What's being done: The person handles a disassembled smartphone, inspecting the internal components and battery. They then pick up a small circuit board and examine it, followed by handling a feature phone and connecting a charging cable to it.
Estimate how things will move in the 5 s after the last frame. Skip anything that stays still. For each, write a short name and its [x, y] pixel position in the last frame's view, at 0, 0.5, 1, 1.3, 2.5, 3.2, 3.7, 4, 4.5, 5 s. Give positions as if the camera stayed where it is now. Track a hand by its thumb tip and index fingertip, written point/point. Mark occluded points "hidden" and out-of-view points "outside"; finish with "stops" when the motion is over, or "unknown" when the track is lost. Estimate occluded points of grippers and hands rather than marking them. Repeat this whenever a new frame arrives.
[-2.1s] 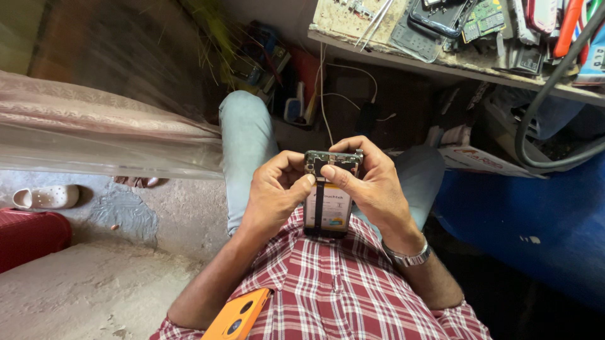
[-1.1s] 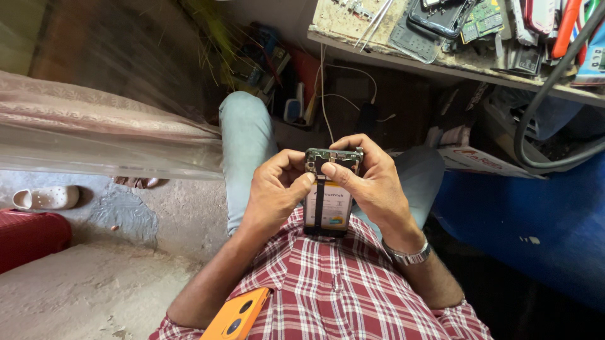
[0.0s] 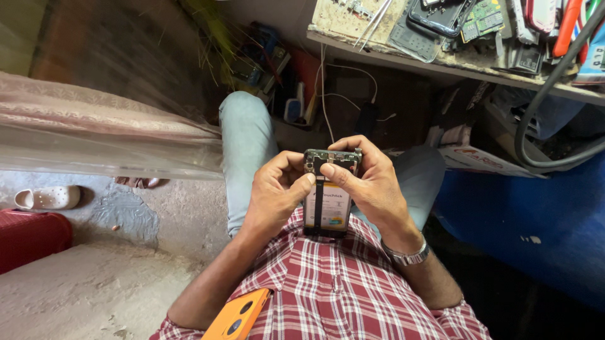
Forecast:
left hand: [313, 177]/[314, 165] [313, 178]/[312, 168] [313, 176]/[314, 165] [310, 175]/[315, 155] [322, 180]/[318, 166] [311, 186]/[311, 169] [311, 183]/[305, 174] [316, 190]/[311, 178] [299, 184]/[291, 164] [302, 180]/[300, 155]
right hand: [326, 169]/[330, 151] [324, 170]/[328, 154] [328, 169]/[330, 152] [331, 167]/[334, 151] [333, 163]/[333, 150] [330, 164]/[331, 150] [329, 165]/[330, 151] [331, 163]/[332, 149] [314, 175]/[315, 161] [312, 180]/[314, 165]

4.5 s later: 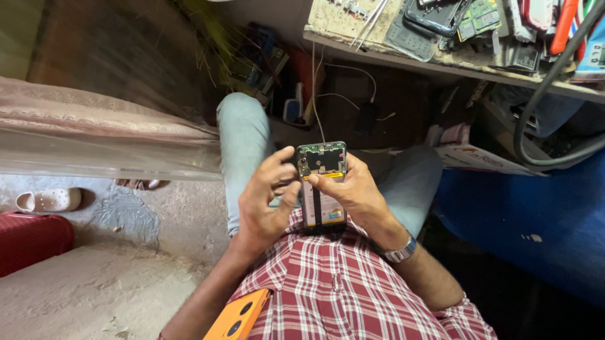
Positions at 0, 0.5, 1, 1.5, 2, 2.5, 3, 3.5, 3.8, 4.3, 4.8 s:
disassembled smartphone: [323, 187] [320, 189] [318, 190] [316, 191] [318, 188] [271, 164] [255, 126] [247, 123] [243, 120] [247, 129] [269, 127]
white charging cable: [316, 111] [316, 111] [316, 111] [316, 111] [316, 111] [312, 121] [319, 124] [372, 130] [338, 131] [344, 111] [334, 107]
left hand: [297, 186]/[289, 165] [300, 181]/[298, 156] [299, 180]/[300, 166] [299, 178]/[300, 165] [297, 183]/[302, 167] [255, 157]/[263, 131] [238, 128]/[248, 81] [231, 125]/[240, 80] [234, 130]/[231, 79] [242, 137]/[236, 89] [272, 138]/[255, 90]
right hand: [312, 176]/[313, 161] [310, 181]/[312, 166] [307, 187]/[308, 172] [304, 187]/[307, 173] [311, 184]/[308, 163] [336, 166]/[325, 141] [322, 170]/[313, 157] [301, 176]/[306, 163] [303, 170]/[306, 160] [295, 181]/[318, 146] [287, 190]/[304, 146]

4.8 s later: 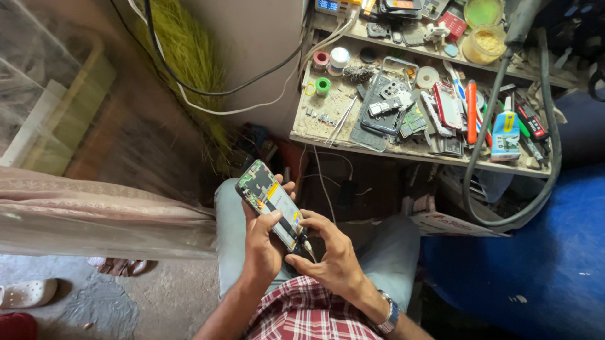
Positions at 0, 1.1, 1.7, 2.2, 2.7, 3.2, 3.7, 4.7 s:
disassembled smartphone: [273, 206] [290, 204] [297, 208] [303, 203] [303, 203] [302, 204] [300, 205] [295, 210]
white charging cable: [325, 192] [301, 191] [300, 168] [322, 262] [323, 263] [321, 262] [319, 263] [304, 180]
left hand: [276, 215]/[263, 177] [304, 219]/[278, 183] [307, 220]/[274, 180] [278, 208]/[267, 183] [274, 206]/[269, 184] [279, 206]/[272, 186] [280, 206]/[273, 186] [296, 211]/[270, 183]
right hand: [287, 260]/[302, 221] [311, 251]/[307, 225] [321, 246]/[308, 223] [336, 240]/[304, 211] [337, 238]/[305, 213] [333, 241]/[304, 212] [329, 246]/[308, 216] [322, 250]/[308, 227]

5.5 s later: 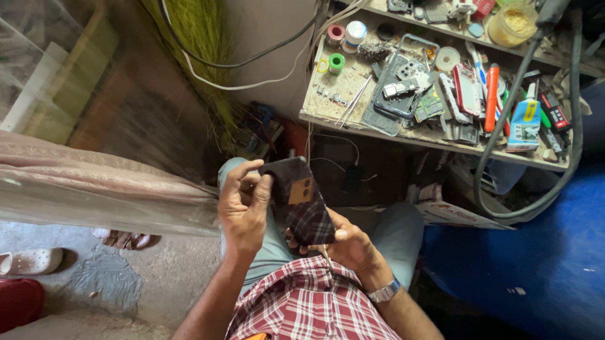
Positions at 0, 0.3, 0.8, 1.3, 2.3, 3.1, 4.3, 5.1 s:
disassembled smartphone: [298, 201] [286, 206] [286, 207] [292, 193] [288, 200] [289, 202] [288, 206] [275, 194]
white charging cable: [309, 151] [312, 179] [311, 179] [315, 175] [314, 179] [313, 180] [315, 178] [322, 168]
left hand: [270, 181]/[261, 164] [259, 176]/[252, 174] [255, 177]/[252, 172] [281, 187]/[260, 145] [299, 189]/[266, 156] [296, 192]/[267, 164] [286, 196]/[261, 175] [279, 194]/[264, 164]
right hand: [339, 235]/[299, 209] [325, 241]/[306, 223] [323, 242]/[305, 225] [314, 238]/[308, 212] [325, 234]/[307, 219] [322, 237]/[305, 220] [316, 242]/[303, 222] [290, 243]/[301, 208]

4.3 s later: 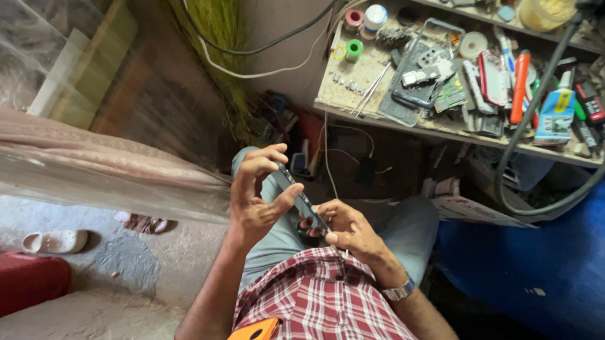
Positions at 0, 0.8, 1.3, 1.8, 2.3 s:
disassembled smartphone: [301, 199] [288, 187] [281, 186] [300, 191] [288, 182]
white charging cable: [328, 172] [336, 162] [327, 163] stops
left hand: [299, 189]/[274, 167] [292, 187]/[278, 156] [277, 181]/[279, 152] [290, 193]/[298, 156] [292, 198]/[284, 153]
right hand: [329, 236]/[316, 215] [303, 236]/[314, 201] [310, 223]/[317, 197] [327, 210]/[316, 201] [319, 210]/[310, 203]

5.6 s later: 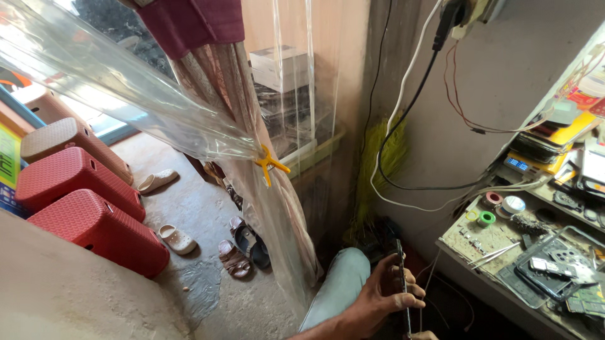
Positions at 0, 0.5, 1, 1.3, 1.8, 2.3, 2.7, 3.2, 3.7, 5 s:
white charging cable: hidden hidden hidden [428, 290] [430, 294] [429, 296] [430, 298] [435, 270] [436, 272] [433, 275]
left hand: [411, 297]/[403, 256] [416, 300]/[407, 257] [417, 297]/[408, 254] [417, 301]/[409, 257] [415, 296]/[407, 254] [414, 298]/[407, 255] [418, 300]/[408, 256] [439, 301]/[408, 256] stops

